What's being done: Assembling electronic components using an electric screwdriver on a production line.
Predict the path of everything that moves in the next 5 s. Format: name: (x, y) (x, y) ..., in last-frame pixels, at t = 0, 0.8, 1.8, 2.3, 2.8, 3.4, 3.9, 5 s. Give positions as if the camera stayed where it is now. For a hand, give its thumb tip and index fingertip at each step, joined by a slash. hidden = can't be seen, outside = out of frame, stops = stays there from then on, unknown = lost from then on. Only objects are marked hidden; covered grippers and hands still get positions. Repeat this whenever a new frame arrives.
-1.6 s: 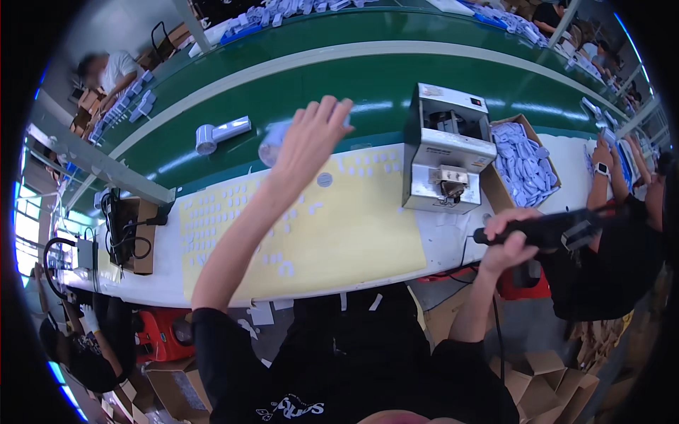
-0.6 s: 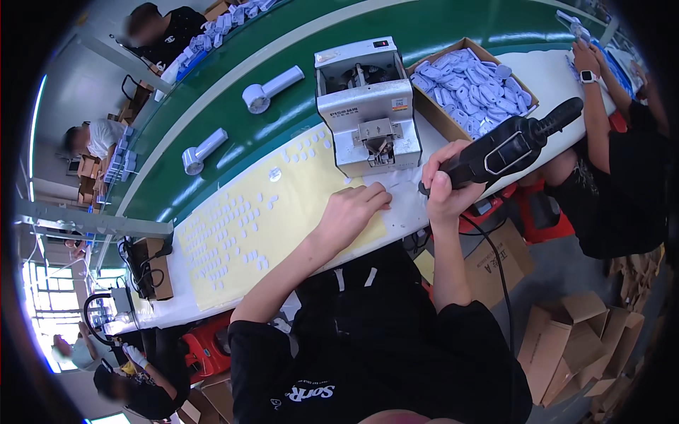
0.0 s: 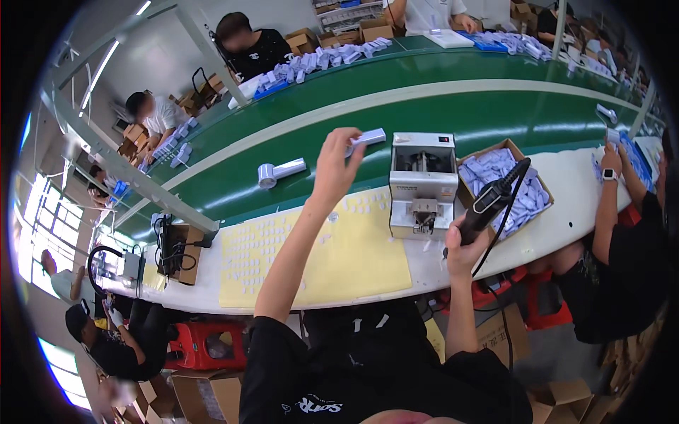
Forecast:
black electric screwdriver: (485, 209) (491, 177) (411, 364) (397, 327) (479, 200) (454, 165) (453, 182) (314, 198)
lavender handheld fan: (361, 141) (301, 211) (332, 360) (327, 338) (329, 279) (332, 269) stops
left hand: (364, 152)/(359, 136) (307, 208)/(309, 180) (353, 390)/(361, 352) (363, 365)/(362, 333) (354, 293)/(361, 269) (356, 287)/(361, 262) (363, 274)/(362, 254) (366, 281)/(362, 255)
right hand: (450, 227)/(457, 223) (492, 203)/(503, 195) (364, 364)/(378, 369) (353, 345)/(372, 342) (474, 209)/(465, 181) (447, 179)/(439, 175) (459, 197)/(435, 194) (338, 266)/(309, 227)

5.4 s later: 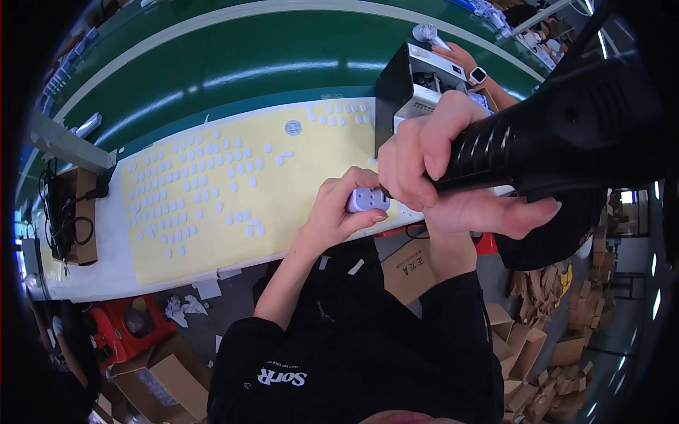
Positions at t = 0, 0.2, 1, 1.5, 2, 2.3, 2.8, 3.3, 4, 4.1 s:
black electric screwdriver: (541, 138) (575, 176) (522, 138) (552, 180) (542, 183) (535, 174) (537, 169) (524, 163) stops
left hand: (390, 220)/(377, 187) (385, 216)/(376, 185) (386, 216)/(377, 186) (391, 222)/(380, 186) (392, 224)/(381, 187) (392, 222)/(381, 186) (391, 224)/(384, 191) (391, 225)/(382, 202) (392, 225)/(376, 203) (392, 225)/(377, 203)
right hand: (569, 234)/(441, 152) (592, 240)/(520, 157) (539, 165)/(480, 141) (583, 270)/(493, 184) (566, 285)/(460, 183) (563, 279)/(461, 175) (571, 256)/(478, 172) (564, 269)/(459, 176) (556, 288)/(438, 192) (555, 289)/(437, 193)

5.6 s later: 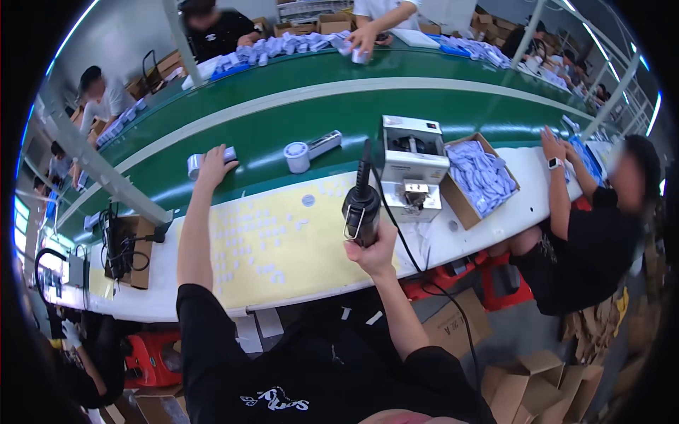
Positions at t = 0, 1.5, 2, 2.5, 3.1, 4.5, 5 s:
black electric screwdriver: (362, 212) (511, 160) (503, 167) (504, 164) (433, 234) (468, 150) (468, 171)
lavender handheld fan: (210, 160) (318, 245) (336, 256) (349, 249) (370, 257) (352, 234) (342, 229)
left hand: (239, 161)/(226, 146) (354, 268)/(349, 224) (367, 267)/(349, 237) (375, 262)/(366, 236) (404, 297)/(398, 254) (397, 262)/(392, 239) (400, 259)/(394, 234)
right hand: (341, 240)/(360, 224) (504, 179)/(514, 173) (502, 190)/(510, 182) (505, 185)/(514, 179) (399, 270)/(409, 258) (488, 163)/(449, 157) (554, 189)/(449, 159)

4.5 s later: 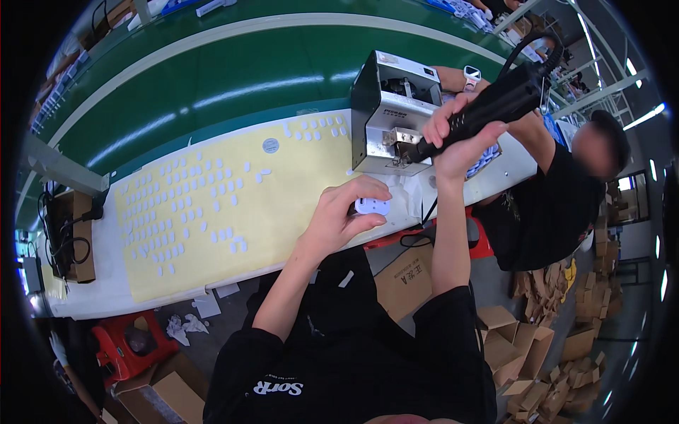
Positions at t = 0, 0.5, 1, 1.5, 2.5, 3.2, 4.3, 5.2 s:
black electric screwdriver: (488, 110) (544, 154) (508, 137) (517, 144) (530, 149) (516, 141) (482, 111) (517, 169)
right hand: (513, 132)/(460, 111) (622, 209)/(533, 135) (605, 203)/(492, 120) (605, 218)/(505, 125) (605, 223)/(509, 135) (602, 217)/(502, 134) (517, 135)/(458, 105) (610, 282)/(511, 152)

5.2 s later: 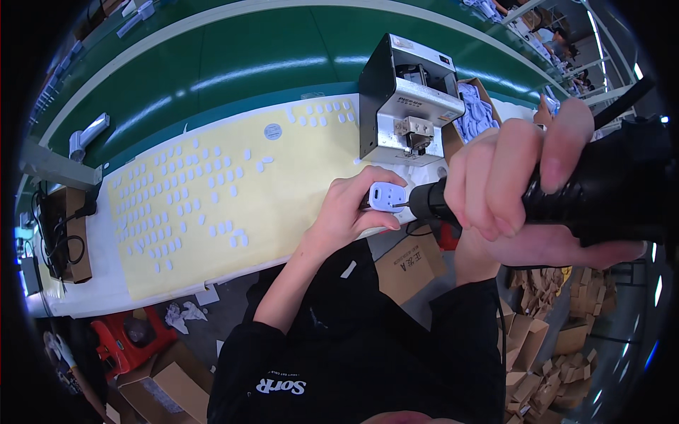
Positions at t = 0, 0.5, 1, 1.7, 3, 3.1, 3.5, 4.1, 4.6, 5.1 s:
black electric screwdriver: (562, 191) (541, 180) (605, 184) (527, 181) (433, 130) (432, 133) (409, 117) (505, 109) (513, 118) (428, 165)
lavender handheld fan: (385, 197) (384, 198) (383, 202) (347, 203) (330, 40) stops
lavender handheld fan: (88, 136) (88, 136) (88, 136) (88, 136) (144, 94) (139, 87) (256, 219) (389, 221) (404, 251) (384, 258)
left hand: (405, 232)/(395, 184) (406, 232)/(395, 186) (401, 230)/(389, 187) (350, 202)/(345, 161) (144, 106)/(134, 85) (142, 97)/(134, 78) (275, 224)/(256, 177) (375, 193)/(362, 162) (395, 217)/(388, 185) (394, 242)/(381, 187)
right hand: (627, 315)/(565, 176) (632, 298)/(520, 163) (613, 279)/(475, 161) (527, 250)/(465, 171) (433, 177)/(388, 151) (433, 178)/(388, 151) (392, 156)/(382, 150) (494, 132)/(502, 129) (480, 130)/(489, 136) (387, 204)/(400, 193)

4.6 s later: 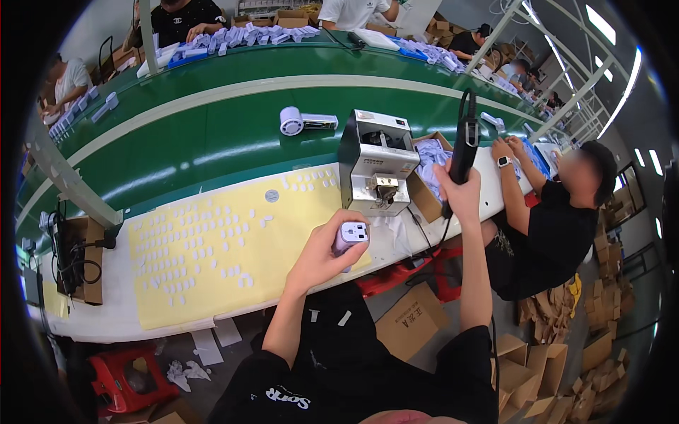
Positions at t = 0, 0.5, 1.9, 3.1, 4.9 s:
black electric screwdriver: (463, 154) (389, 205) (423, 129) (422, 120) (443, 132)
left hand: (369, 249)/(361, 225) (371, 271)/(356, 229) unknown
right hand: (436, 172)/(446, 175) (361, 240)/(372, 232) (439, 124)/(407, 127) (439, 131)/(364, 126) (454, 135)/(420, 132)

